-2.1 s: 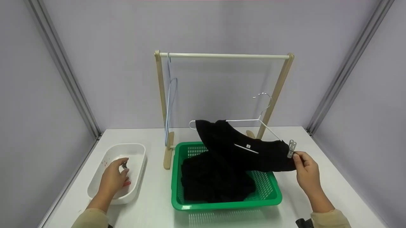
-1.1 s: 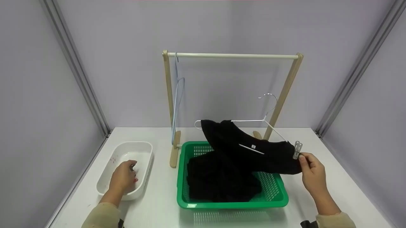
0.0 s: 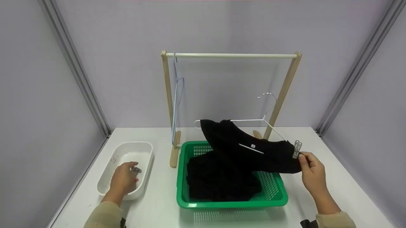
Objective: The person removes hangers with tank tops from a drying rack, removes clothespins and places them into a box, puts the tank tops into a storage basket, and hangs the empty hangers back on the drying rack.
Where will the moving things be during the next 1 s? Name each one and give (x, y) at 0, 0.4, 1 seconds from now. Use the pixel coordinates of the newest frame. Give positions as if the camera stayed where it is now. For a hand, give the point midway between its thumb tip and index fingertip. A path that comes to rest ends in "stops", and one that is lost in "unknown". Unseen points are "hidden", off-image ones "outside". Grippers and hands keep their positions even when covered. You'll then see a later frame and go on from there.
left hand: (135, 168) (136, 164) (138, 151)

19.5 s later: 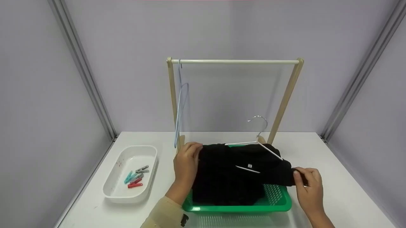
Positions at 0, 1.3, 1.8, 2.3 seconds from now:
left hand: (201, 146) (186, 145) (197, 142) (209, 147)
right hand: (295, 171) (303, 170) stops

